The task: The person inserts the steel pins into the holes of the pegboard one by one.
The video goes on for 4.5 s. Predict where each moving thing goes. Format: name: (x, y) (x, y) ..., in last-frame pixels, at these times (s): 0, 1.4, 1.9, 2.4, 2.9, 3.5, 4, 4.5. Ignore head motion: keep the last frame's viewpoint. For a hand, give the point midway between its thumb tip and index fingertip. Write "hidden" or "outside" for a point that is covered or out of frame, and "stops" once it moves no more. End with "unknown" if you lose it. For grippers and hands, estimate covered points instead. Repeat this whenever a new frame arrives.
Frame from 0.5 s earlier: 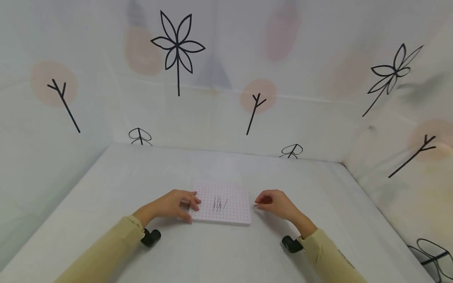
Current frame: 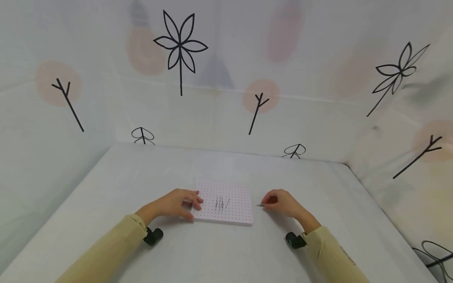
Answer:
thin steel pin: (261, 204) (263, 201) (259, 198) (250, 200) (242, 203) (234, 206) (228, 206) (227, 205)
right hand: (270, 207) (270, 203) (266, 200) (258, 199) (251, 201) (243, 204) (236, 206) (234, 209)

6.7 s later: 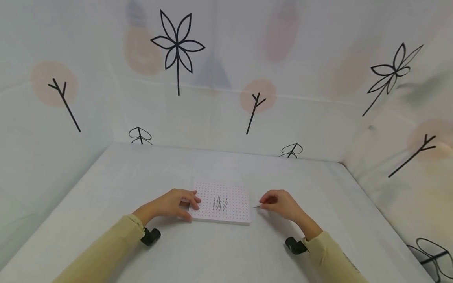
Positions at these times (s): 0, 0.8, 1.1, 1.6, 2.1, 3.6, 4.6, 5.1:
thin steel pin: (260, 206) (260, 206) (262, 207) (262, 204) (257, 198) (237, 200) (228, 202) (227, 203)
right hand: (268, 206) (270, 208) (270, 209) (270, 207) (263, 200) (245, 197) (236, 199) (234, 202)

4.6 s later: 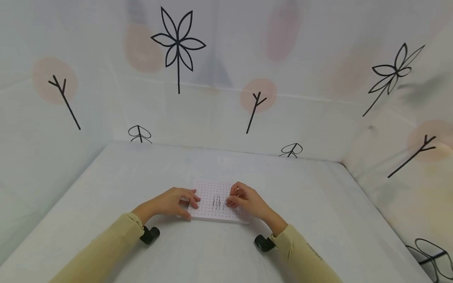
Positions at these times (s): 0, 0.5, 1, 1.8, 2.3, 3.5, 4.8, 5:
right hand: (236, 198) (234, 202) (238, 203) (252, 204) (260, 204) (265, 210) (264, 199) (262, 199)

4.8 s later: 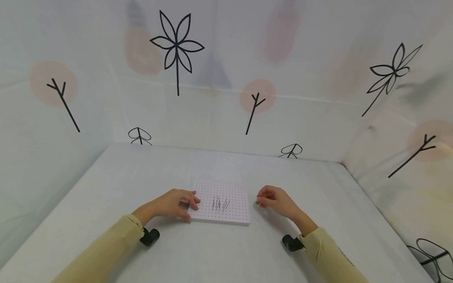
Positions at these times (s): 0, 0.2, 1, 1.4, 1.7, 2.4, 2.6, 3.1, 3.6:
thin steel pin: (257, 204) (255, 202) (246, 202) (240, 204) (235, 205) (229, 205) stops
right hand: (264, 200) (262, 200) (254, 200) (247, 201) (242, 202) (237, 204) stops

